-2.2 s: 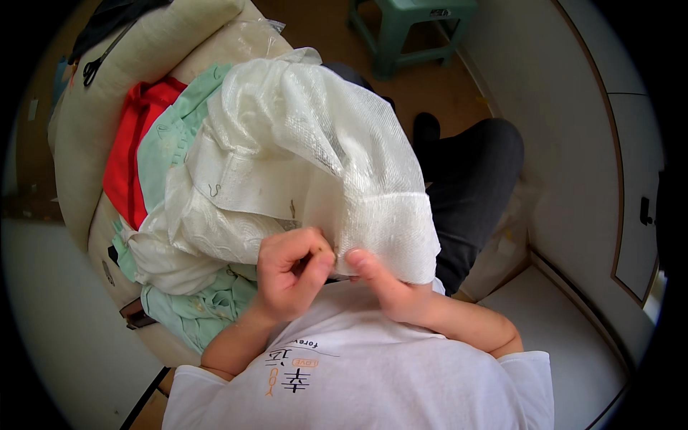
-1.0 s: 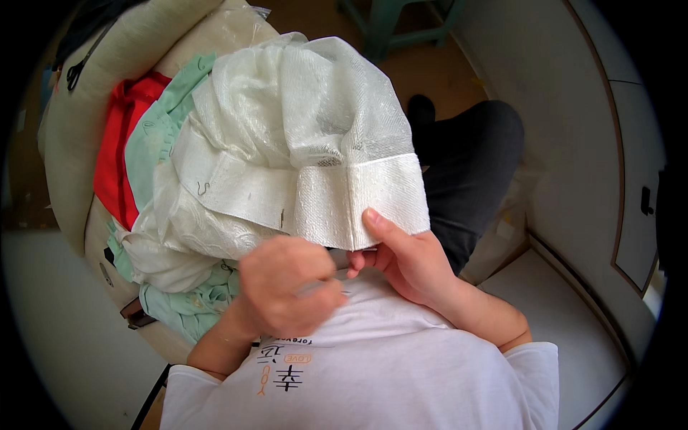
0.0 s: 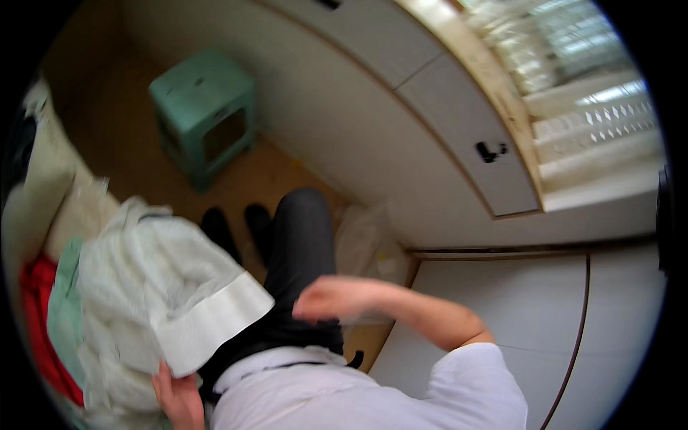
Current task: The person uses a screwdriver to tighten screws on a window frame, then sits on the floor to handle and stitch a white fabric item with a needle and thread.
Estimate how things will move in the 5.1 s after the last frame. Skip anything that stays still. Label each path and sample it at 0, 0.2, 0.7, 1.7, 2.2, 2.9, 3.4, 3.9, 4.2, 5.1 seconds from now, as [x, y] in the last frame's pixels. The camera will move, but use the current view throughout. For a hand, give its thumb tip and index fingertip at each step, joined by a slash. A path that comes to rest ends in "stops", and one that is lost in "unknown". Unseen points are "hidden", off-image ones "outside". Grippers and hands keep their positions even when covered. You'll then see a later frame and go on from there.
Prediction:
white sheer curtain: [161, 301] [165, 293] [144, 310] [156, 302] [157, 290] [137, 326] [142, 322] [166, 292] [159, 289] [150, 322]
small metal curtain hook: hidden hidden hidden [417, 94] [491, 59] hidden hidden hidden hidden hidden
small metal curtain hook: [114, 357] [114, 357] hidden hidden hidden [187, 354] [373, 185] [492, 78] [505, 63] hidden
small metal curtain hook: hidden hidden hidden hidden hidden [146, 359] [146, 359] [146, 359] [163, 355] [228, 334]
left hand: [158, 364]/[161, 351] [168, 361]/[165, 341] [199, 345]/[177, 318] [192, 349]/[186, 332] [130, 352]/[142, 337] [173, 355]/[167, 329] [203, 362]/[191, 346] [131, 355]/[145, 336] [137, 352]/[139, 333] [215, 351]/[208, 338]
right hand: [297, 311]/[313, 319] [476, 90]/[471, 104] [319, 239]/[327, 238] [428, 97]/[420, 100] [488, 63]/[489, 58] [196, 358]/[210, 352] [211, 337]/[217, 344] [492, 76]/[484, 82] [501, 71]/[494, 70] [223, 339]/[232, 346]

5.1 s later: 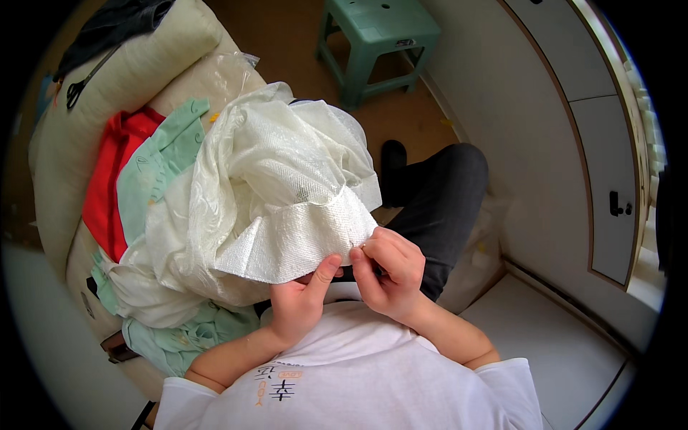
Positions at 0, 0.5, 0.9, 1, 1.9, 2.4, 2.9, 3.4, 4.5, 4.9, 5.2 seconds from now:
white sheer curtain: [269, 204] [249, 197] [242, 202] [241, 205] [220, 224] [230, 211] [231, 208] [231, 208] [252, 211] stops
small metal curtain hook: hidden hidden hidden hidden hidden hidden hidden [257, 239] [328, 248] [328, 247] [329, 261]
left hand: [335, 261]/[332, 243] [278, 259]/[280, 238] [253, 254]/[262, 240] [271, 257]/[281, 245] [164, 245]/[195, 216] [219, 256]/[242, 229] [219, 232]/[240, 274] [249, 251]/[267, 257] [308, 252]/[295, 231] [313, 259]/[298, 236] [307, 253]/[294, 234]
right hand: [358, 249]/[366, 259] [630, 126]/[627, 120] unknown

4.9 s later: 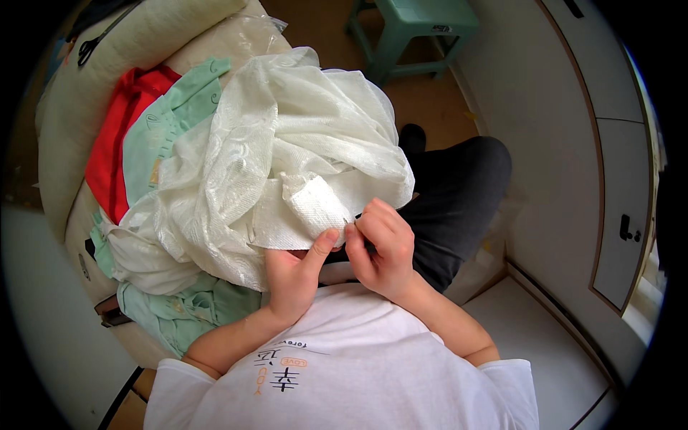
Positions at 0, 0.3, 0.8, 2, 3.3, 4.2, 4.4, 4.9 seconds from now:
white sheer curtain: [274, 172] [275, 175] [287, 169] [258, 164] [256, 168] [283, 165] [290, 171] [265, 172]
small metal curtain hook: [348, 224] [347, 238] [445, 174] hidden hidden hidden hidden hidden
small metal curtain hook: hidden hidden hidden [252, 210] [252, 210] [437, 145] [625, 126] hidden
left hand: [332, 234]/[319, 208] [328, 227]/[315, 205] [336, 254]/[313, 221] [287, 213]/[294, 196] [298, 207]/[328, 195] [313, 244]/[313, 225] [252, 270]/[257, 260] [195, 235]/[157, 188]
right hand: [351, 227]/[364, 239] [343, 250]/[357, 259] [433, 181]/[429, 200] [337, 262]/[335, 231] [379, 250]/[368, 228] [433, 156]/[426, 172] [621, 130]/[616, 128] [629, 127]/[627, 119]

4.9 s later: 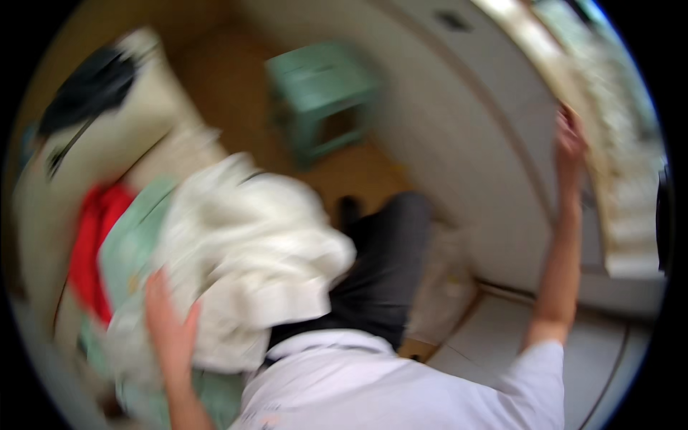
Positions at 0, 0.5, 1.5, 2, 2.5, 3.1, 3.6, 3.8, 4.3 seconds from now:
white sheer curtain: [242, 258] [236, 257] [244, 272] [241, 264] [248, 263] [248, 262] [243, 261] stops
small metal curtain hook: hidden hidden [285, 316] [285, 316] [266, 316] [264, 318] [264, 320] [279, 318] [346, 282]
left hand: [193, 307]/[162, 271] [224, 289]/[201, 269] [249, 315]/[249, 290] [239, 320]/[231, 317] [258, 323]/[257, 316] [255, 321]/[256, 319] [276, 321]/[262, 299] [279, 323]/[268, 307] [281, 325]/[278, 309]
right hand: [563, 125]/[561, 117] [255, 297]/[241, 274] [334, 330]/[312, 323] [322, 300]/[306, 289] [297, 338]/[289, 314] [281, 322]/[277, 314] [286, 319]/[278, 303] [290, 319]/[284, 301] [287, 333]/[298, 324]

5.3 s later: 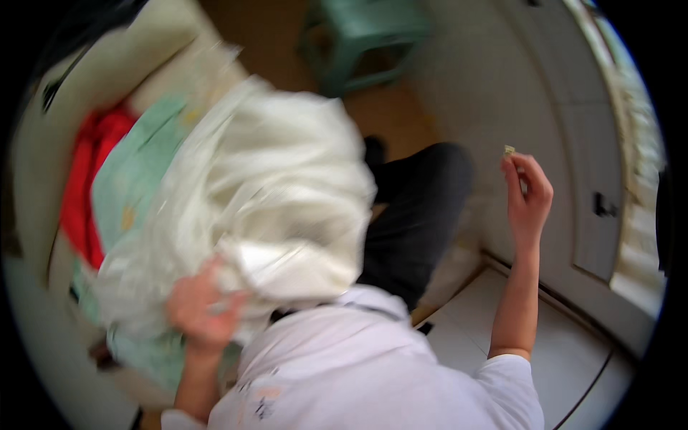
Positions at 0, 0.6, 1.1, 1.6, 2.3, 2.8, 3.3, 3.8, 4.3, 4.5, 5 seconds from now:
white sheer curtain: [258, 210] [258, 201] [226, 228] [191, 242] [213, 244] [240, 233] [258, 251] [275, 244] [264, 247] [263, 245] [265, 239]
left hand: [246, 287]/[217, 259] [219, 290]/[163, 267] [243, 306]/[230, 284] [140, 311]/[128, 295] [209, 372]/[173, 359] [213, 371]/[202, 348] [204, 328]/[190, 288] [254, 264]/[236, 260] [177, 285]/[163, 281] [201, 277]/[185, 271] [208, 273]/[205, 260]
right hand: [512, 161]/[510, 161] [618, 143]/[618, 147] [482, 224]/[488, 178] [271, 245]/[261, 236] [342, 172]/[330, 167] [378, 176]/[362, 167] [442, 365]/[433, 368] [304, 391]/[281, 387] [272, 416]/[257, 409] [260, 399]/[246, 393] [256, 413]/[244, 412]

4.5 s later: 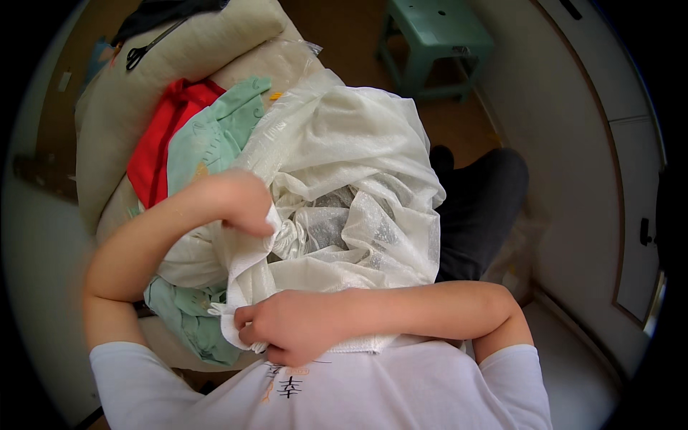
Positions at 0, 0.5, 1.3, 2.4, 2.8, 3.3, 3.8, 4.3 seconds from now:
white sheer curtain: [323, 210] [325, 211] [182, 189] [270, 161] [264, 158] [274, 166] [285, 166] [272, 160]
small metal curtain hook: hidden hidden hidden [278, 204] [284, 188] [345, 192] hidden hidden
left hand: [257, 230]/[242, 223] [262, 237]/[263, 226] unknown
right hand: [276, 355]/[265, 347] [267, 369]/[255, 366] [272, 340]/[257, 322] [294, 212]/[291, 205] [302, 187]/[292, 180] [359, 192]/[362, 192] [313, 215]/[315, 194] [301, 202]/[293, 193]

